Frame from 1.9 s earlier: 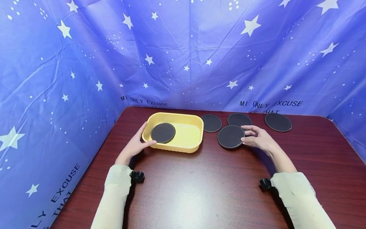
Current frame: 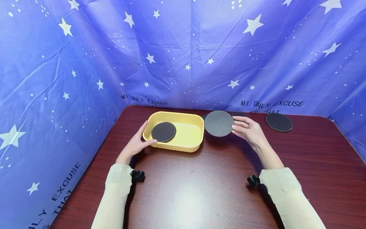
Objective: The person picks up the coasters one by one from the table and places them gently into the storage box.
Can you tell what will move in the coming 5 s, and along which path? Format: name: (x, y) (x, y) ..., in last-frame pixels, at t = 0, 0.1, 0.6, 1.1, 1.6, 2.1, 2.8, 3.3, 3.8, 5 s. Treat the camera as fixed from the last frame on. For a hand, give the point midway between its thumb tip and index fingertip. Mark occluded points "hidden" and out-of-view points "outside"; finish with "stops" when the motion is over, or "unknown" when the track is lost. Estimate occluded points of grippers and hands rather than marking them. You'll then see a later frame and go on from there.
round black coaster: (219, 123) (217, 123) (205, 123) (192, 124) (178, 126) (168, 128) (166, 132) (164, 131) stops
right hand: (236, 123) (233, 123) (221, 121) (207, 122) (193, 124) (181, 125) (177, 129) (177, 128) (176, 127) (181, 121)

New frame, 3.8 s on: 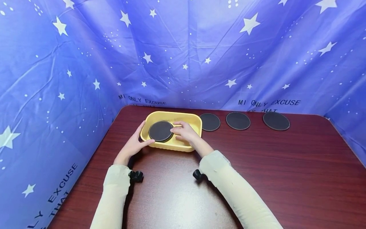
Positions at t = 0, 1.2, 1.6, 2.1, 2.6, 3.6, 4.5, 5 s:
right hand: (174, 127) (178, 120) (209, 114) (255, 108) (290, 109) (293, 119) (287, 121) unknown

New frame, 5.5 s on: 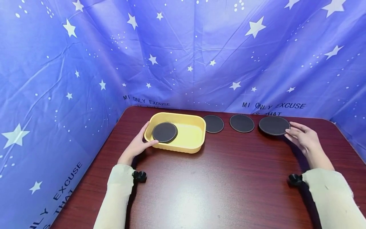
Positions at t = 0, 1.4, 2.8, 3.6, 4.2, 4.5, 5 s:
round black coaster: hidden (229, 118) (180, 126) (164, 130) stops

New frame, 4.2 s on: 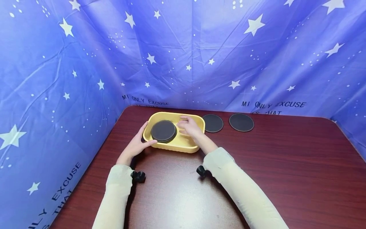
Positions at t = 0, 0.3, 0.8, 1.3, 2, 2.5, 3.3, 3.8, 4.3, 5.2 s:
round black coaster: (241, 122) (241, 122) (241, 122) (241, 122) (241, 122) (242, 122) (241, 123) (241, 123) (239, 124) (230, 117)
right hand: (181, 120) (190, 112) (219, 109) (243, 109) (250, 118) (250, 121) (249, 124) (251, 124) (251, 125) (245, 117)

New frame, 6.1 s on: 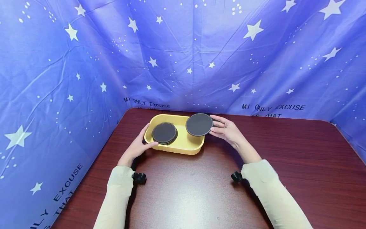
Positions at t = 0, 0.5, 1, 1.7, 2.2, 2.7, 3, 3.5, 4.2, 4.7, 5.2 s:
round black coaster: (199, 125) (179, 129) (167, 132) (164, 132) stops
right hand: (214, 123) (192, 125) (180, 130) (180, 127) (187, 117) (216, 109) (224, 111) (226, 118) (221, 124) (220, 124) (229, 124)

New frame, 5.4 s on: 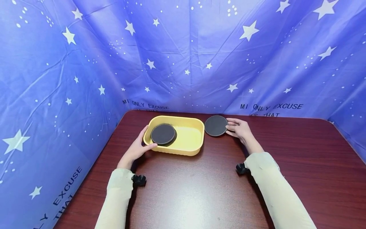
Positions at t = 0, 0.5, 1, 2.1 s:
round black coaster: (217, 125) (219, 117) (210, 114) (170, 133)
right hand: (230, 123) (233, 115) (226, 113) (181, 129)

